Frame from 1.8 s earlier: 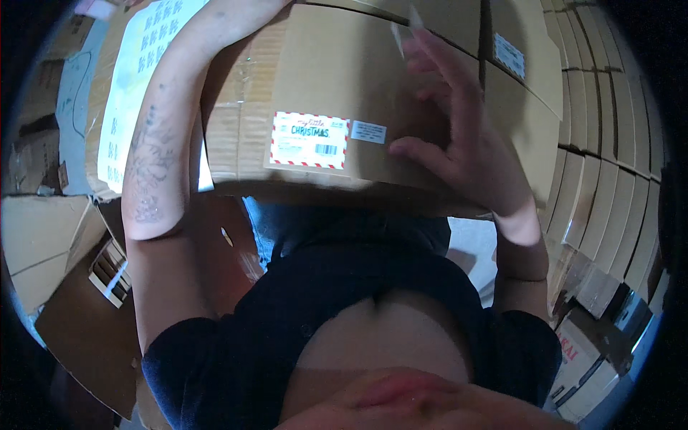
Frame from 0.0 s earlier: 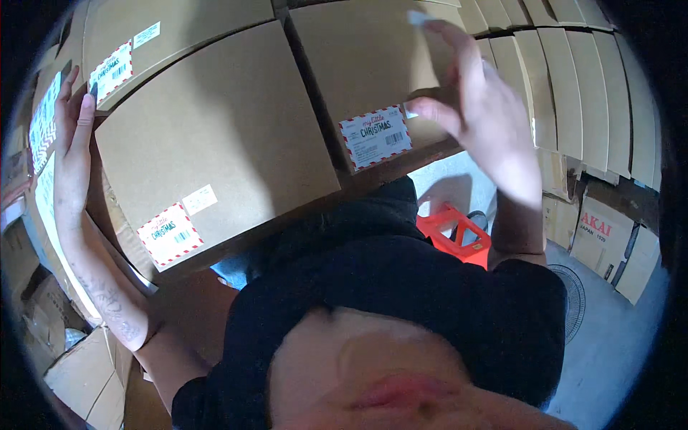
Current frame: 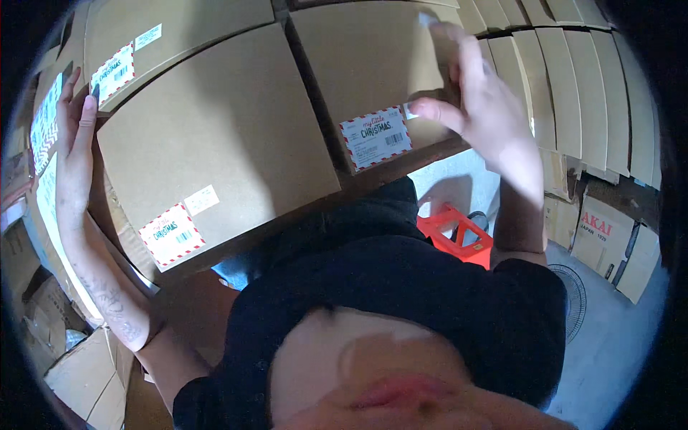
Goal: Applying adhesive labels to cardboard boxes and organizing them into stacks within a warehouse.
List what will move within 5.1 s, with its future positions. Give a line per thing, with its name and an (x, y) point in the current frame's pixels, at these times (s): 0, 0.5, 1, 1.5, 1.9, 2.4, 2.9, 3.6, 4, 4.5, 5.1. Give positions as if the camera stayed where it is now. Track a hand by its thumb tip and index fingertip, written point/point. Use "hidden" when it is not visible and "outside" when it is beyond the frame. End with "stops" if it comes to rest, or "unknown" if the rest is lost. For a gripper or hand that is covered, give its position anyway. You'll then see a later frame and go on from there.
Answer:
labelled flat cardboard box: (222, 145) (222, 145) (222, 145) (222, 145) (222, 145) (222, 120) (304, 60) outside hidden hidden outside
labelled flat cardboard box: (376, 81) (376, 81) (376, 81) (376, 81) (376, 81) (413, 63) (385, 175) outside (145, 6) (158, 10) (218, 24)
labelled flat cardboard box: outside outside outside outside outside outside outside outside (148, 28) (160, 27) (220, 41)
labelled flat cardboard box: (174, 32) (174, 32) (174, 32) (174, 32) (174, 32) (174, 32) (174, 32) (174, 32) (174, 32) (155, 50) (221, 57)
small white sticker: (427, 19) outside outside outside outside outside hidden hidden hidden hidden hidden
left hand: (88, 99)/(75, 72) (102, 81)/(94, 52) (103, 80)/(94, 56) (98, 72)/(93, 52) (102, 71)/(101, 53) (128, 138)/(144, 151) (230, 157)/(174, 119) outside unknown
right hand: (432, 91)/(442, 30) outside outside outside (411, 3)/outside (451, 67)/(475, 35) (499, 162)/(451, 70) outside unknown

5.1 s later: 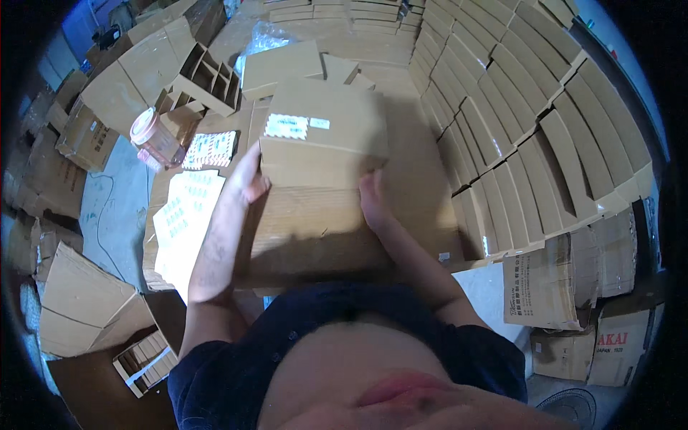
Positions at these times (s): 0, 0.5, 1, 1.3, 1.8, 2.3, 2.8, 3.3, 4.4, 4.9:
labelled flat cardboard box: (326, 116) (370, 46) hidden hidden hidden hidden hidden (593, 27) hidden hidden
labelled flat cardboard box: (320, 167) (355, 113) (475, 57) (548, 36) hidden (600, 34) (597, 30) (580, 20) (617, 62) (618, 65)
labelled flat cardboard box: (319, 176) (351, 137) hidden hidden hidden (587, 33) (584, 31) (568, 24) (608, 64) (610, 70)
labelled flat cardboard box: (318, 185) (356, 159) (577, 4) (579, 6) (598, 40) (579, 43) (576, 41) (561, 33) (601, 71) (604, 77)
left hand: (261, 136)/(279, 140) (261, 88)/(297, 93) unknown
right hand: (357, 177)/(370, 157) (445, 224)/(465, 170) (402, 236)/(415, 202) (443, 243)/(428, 225) unknown

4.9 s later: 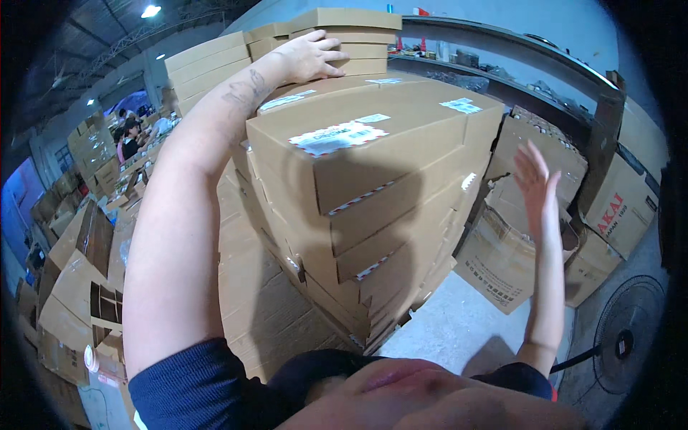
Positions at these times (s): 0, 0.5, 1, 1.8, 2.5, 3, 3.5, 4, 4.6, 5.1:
labelled flat cardboard box: (349, 18) (334, 24) (310, 27) hidden hidden hidden hidden hidden hidden hidden
labelled flat cardboard box: (357, 35) (340, 39) (309, 42) hidden hidden hidden hidden hidden hidden hidden
labelled flat cardboard box: (357, 52) (341, 53) (307, 59) hidden hidden hidden hidden hidden hidden hidden
labelled flat cardboard box: (357, 67) (340, 68) (307, 73) hidden hidden hidden hidden hidden hidden hidden
cardboard box with dividers: (106, 305) (106, 305) (106, 305) (106, 305) (106, 305) (102, 309) (122, 327) (167, 360) (193, 368) (193, 368)
cardboard box with dividers: (151, 285) (151, 285) (151, 285) (151, 285) (151, 285) (151, 285) (166, 328) (205, 343) (208, 342) (198, 327)
cardboard box with dividers: (179, 278) (179, 278) (179, 278) (179, 278) (179, 278) (179, 278) (171, 332) (204, 334) (221, 324) (145, 353)
cardboard box with dividers: (200, 280) (200, 280) (200, 280) (200, 280) (200, 280) (210, 278) (164, 324) (211, 325) (227, 372) (285, 361)
left hand: (323, 77)/(340, 74) (317, 72)/(327, 66) (241, 61)/(266, 19) outside/(140, 428) (110, 285)/(90, 277) (115, 298)/(103, 303) (135, 356)/(127, 345) (169, 356)/(151, 343) (189, 298)/(187, 294) (113, 375)/(97, 357)
right hand: (548, 174)/(527, 145) (509, 314)/(490, 295) (480, 333)/(443, 345) (292, 385)/(278, 368) (229, 302)/(233, 282) (209, 253)/(214, 259) (181, 339)/(160, 327) (186, 306)/(173, 298) (252, 361)/(223, 355) (312, 390)/(291, 389)

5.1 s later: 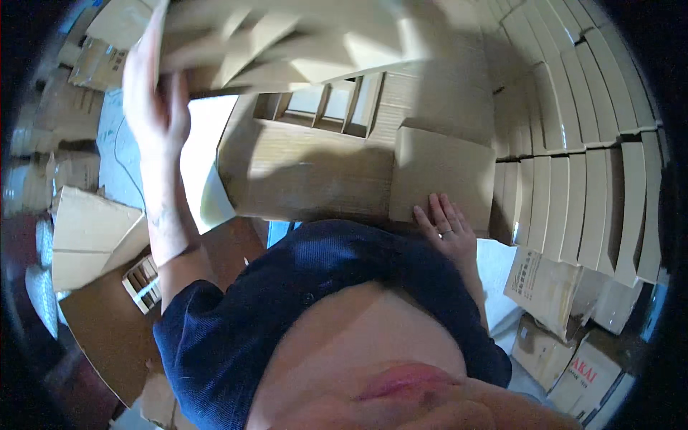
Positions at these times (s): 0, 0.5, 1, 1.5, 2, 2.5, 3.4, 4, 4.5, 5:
cardboard box with dividers: (320, 102) (320, 102) (320, 102) (337, 3) (342, 97) (342, 80) (349, 67) (347, 67) (336, 69) (335, 74)
cardboard box with dividers: (355, 55) (350, 34) (385, 15) (451, 97) (447, 88) (449, 87) stops
cardboard box with dividers: (290, 43) (286, 198) (328, 147) stops
cardboard box with dividers: (443, 177) (425, 166) stops
left hand: (180, 65)/(167, 27) (261, 238)/(276, 225) (288, 118)/(287, 107) (281, 6)/outside (343, 146)/(326, 93) (334, 77)/(311, 51) (311, 70)/(295, 49) (302, 67)/(292, 53) (307, 70)/(308, 59) (192, 122)/(176, 119)
right hand: (430, 224)/(417, 207) (380, 15)/(381, 14) outside (442, 123)/(437, 94) (432, 95)/(438, 79) (411, 40)/(417, 32) (375, 38)/(386, 46) (375, 39)/(381, 43) (382, 38)/(385, 41) (381, 32)/(384, 36)

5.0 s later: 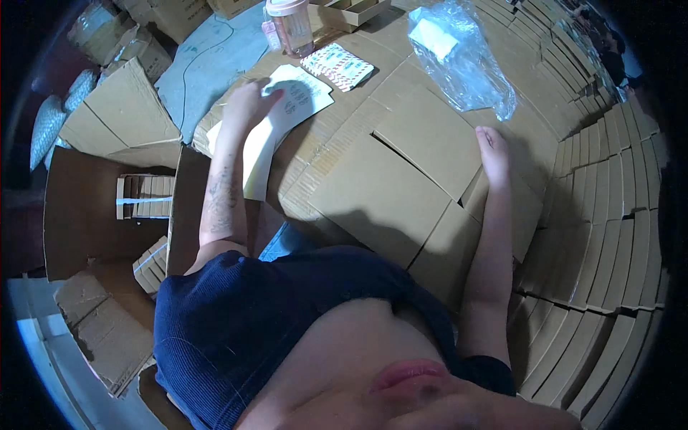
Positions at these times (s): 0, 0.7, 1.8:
striped-edge Christmas labels: (338, 66) (349, 65) (425, 110)
left hand: (282, 93)/(270, 80) (353, 68)/(325, 35) (408, 98)/(406, 101)
right hand: (479, 127)/(478, 132) (475, 129)/(474, 133) (427, 125)/(433, 100)

